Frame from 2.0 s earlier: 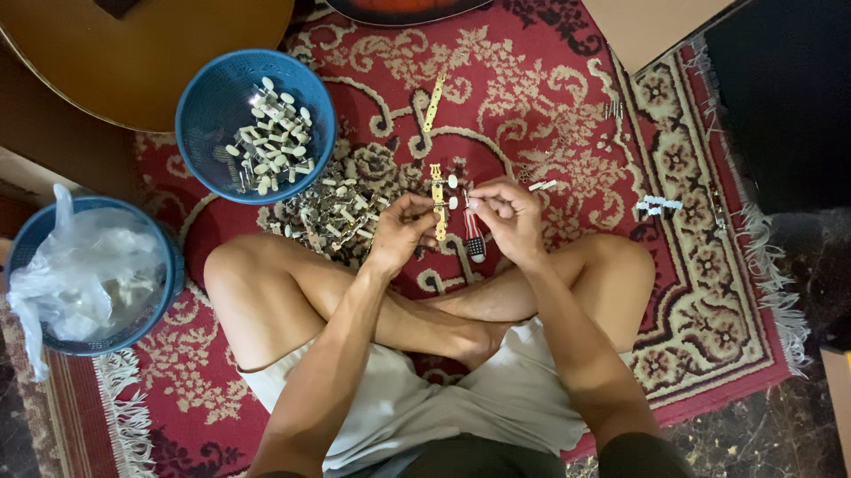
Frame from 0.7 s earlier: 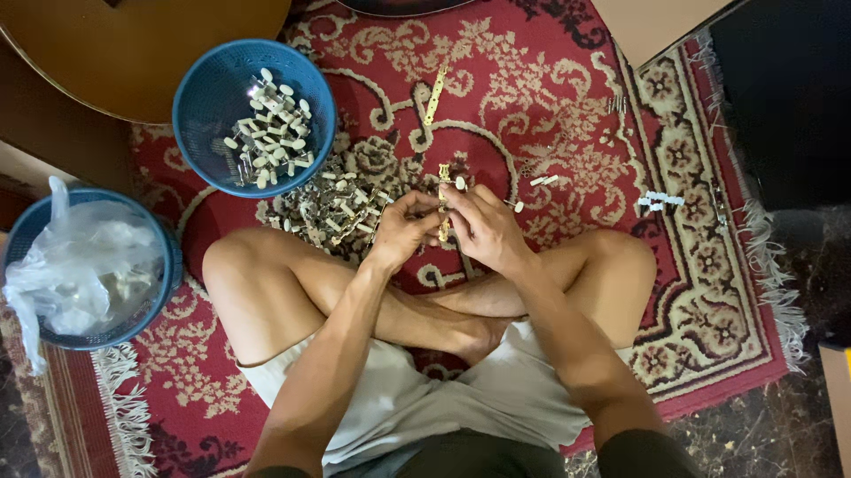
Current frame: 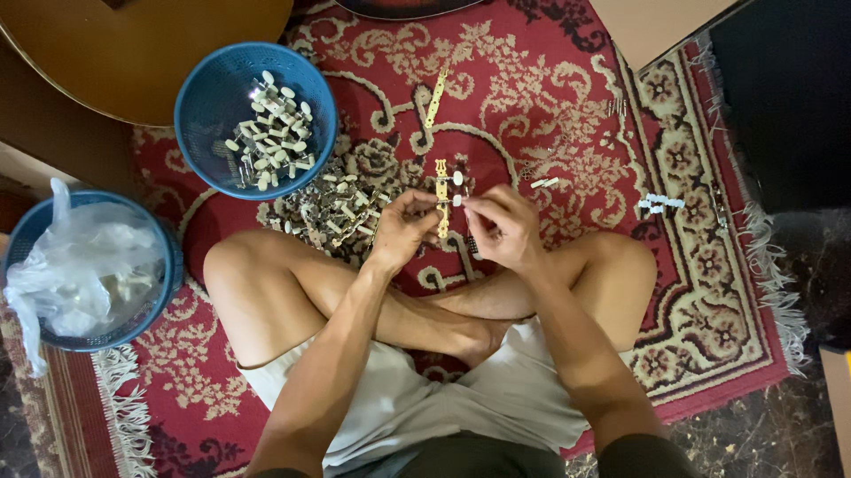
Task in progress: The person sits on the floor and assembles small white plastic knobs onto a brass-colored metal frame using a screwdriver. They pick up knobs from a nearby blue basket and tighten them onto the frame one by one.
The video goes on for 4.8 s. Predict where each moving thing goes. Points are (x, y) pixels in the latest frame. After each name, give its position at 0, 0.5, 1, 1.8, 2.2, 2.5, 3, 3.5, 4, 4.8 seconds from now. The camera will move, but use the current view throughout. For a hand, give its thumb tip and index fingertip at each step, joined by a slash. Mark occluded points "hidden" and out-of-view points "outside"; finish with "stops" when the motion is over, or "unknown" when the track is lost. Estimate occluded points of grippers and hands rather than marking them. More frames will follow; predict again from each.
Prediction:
brass tuner plate with white knobs: (441, 199) (440, 198) (440, 197) (439, 199) (440, 198) (440, 199) (440, 200) (439, 200) (433, 195) (418, 187)
stars-and-stripes screwdriver: (472, 235) (472, 235) (472, 235) (488, 176) (467, 192) (467, 192) (463, 195) (457, 201) (441, 188) (461, 209)
left hand: (442, 217)/(437, 202) (444, 213)/(437, 201) (441, 214)/(436, 200) (441, 214)/(435, 200) (441, 213)/(434, 200) (440, 214)/(435, 200) (441, 215)/(436, 201) (440, 215)/(435, 203) (433, 211)/(428, 199) (417, 196)/(416, 188)
right hand: (470, 210)/(463, 207) (456, 215)/(452, 221) (469, 215)/(481, 195) (499, 187)/(531, 150) (474, 203)/(495, 166) (473, 203)/(492, 169) (469, 204)/(482, 172) (464, 212)/(464, 187) (451, 187)/(446, 177) (465, 217)/(463, 203)

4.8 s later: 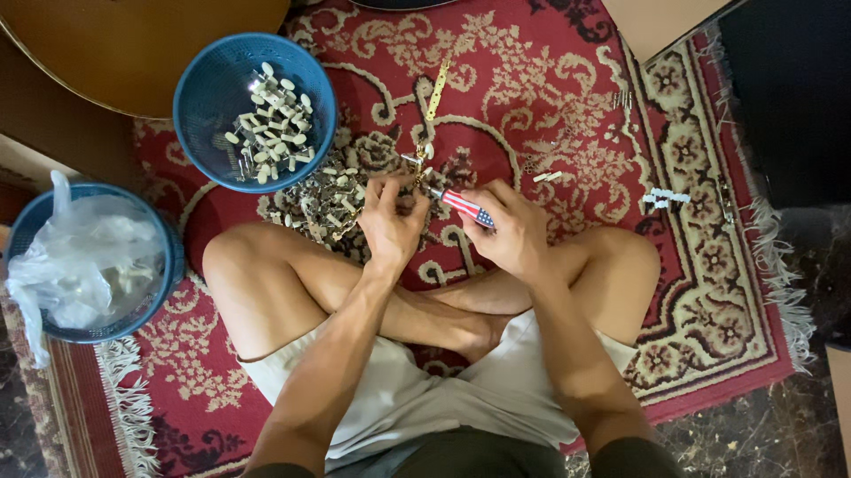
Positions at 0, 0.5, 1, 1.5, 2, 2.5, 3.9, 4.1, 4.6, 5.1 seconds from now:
left hand: (415, 192)/(415, 183) (416, 195)/(419, 187) (420, 199)/(422, 188) (423, 199)/(425, 188) (424, 199)/(425, 189) stops
right hand: (463, 213)/(462, 199) (460, 216)/(465, 202) (461, 217)/(470, 203) (464, 222)/(475, 204) (468, 224)/(477, 207) (464, 224)/(475, 206) (469, 226)/(475, 209) (468, 221)/(473, 207) (462, 222)/(468, 198) (463, 220)/(470, 207)

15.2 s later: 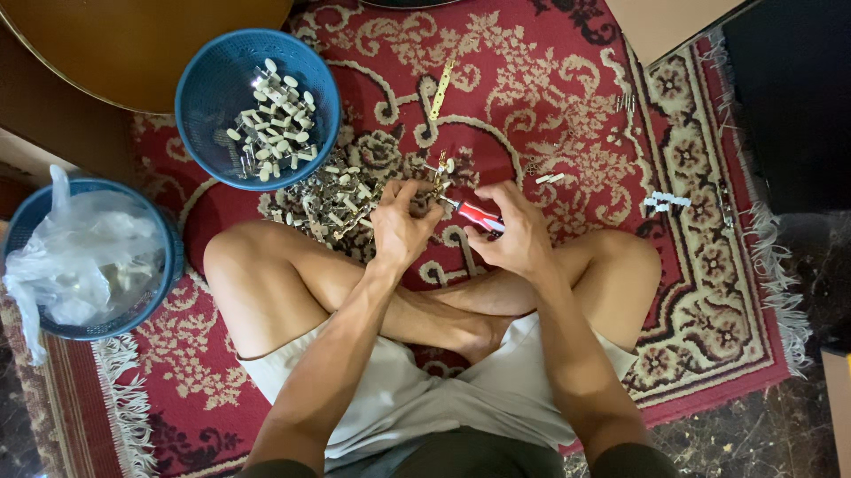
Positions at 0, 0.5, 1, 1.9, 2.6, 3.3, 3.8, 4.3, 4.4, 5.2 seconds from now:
right hand: (470, 228)/(478, 197) (475, 223)/(483, 212) (471, 220)/(481, 209) (475, 221)/(483, 215) (476, 224)/(477, 204) (471, 222)/(480, 214) (475, 228)/(483, 211) (476, 222)/(483, 215) (477, 221)/(482, 215) (460, 229)/(448, 209)

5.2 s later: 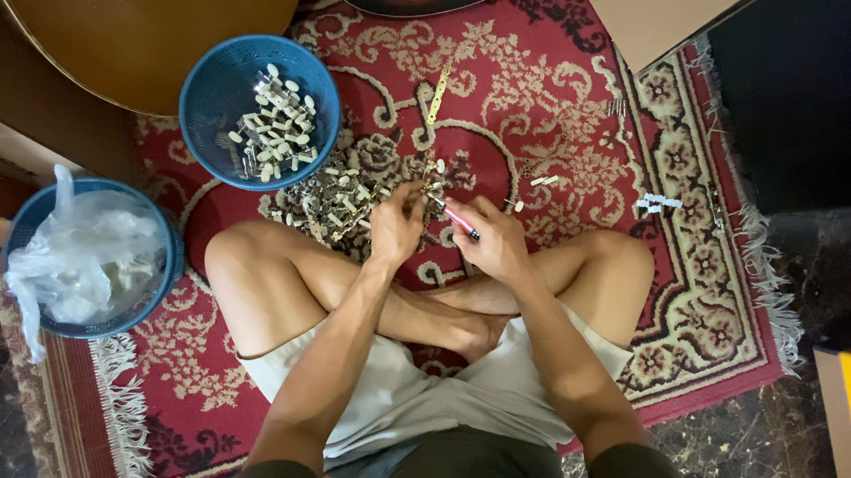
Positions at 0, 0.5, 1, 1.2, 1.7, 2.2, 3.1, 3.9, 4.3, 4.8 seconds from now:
brass tuner plate with white knobs: (423, 187) (429, 187) (429, 187) (427, 186) (433, 185) (434, 185) (433, 183) (419, 169) (414, 167) (400, 172)
stars-and-stripes screwdriver: (455, 216) (460, 216) (456, 216) (452, 217) (453, 215) (453, 214) (457, 213) (492, 188) (522, 169) (539, 179)
left hand: (427, 203)/(428, 187) (425, 200)/(431, 186) (427, 197)/(432, 182) (423, 199)/(429, 183) (427, 195)/(436, 181) (423, 199)/(435, 182) (427, 194)/(436, 180) (416, 182)/(419, 171) (412, 179)/(415, 175) (403, 177)/(411, 176)
right hand: (456, 226)/(445, 206) (453, 222)/(445, 203) (451, 219)/(443, 200) (449, 225)/(438, 209) (451, 225)/(435, 201) (450, 221)/(432, 197) (446, 215)/(434, 193) (492, 182)/(490, 173) (518, 169)/(524, 156) (523, 187)/(534, 168)

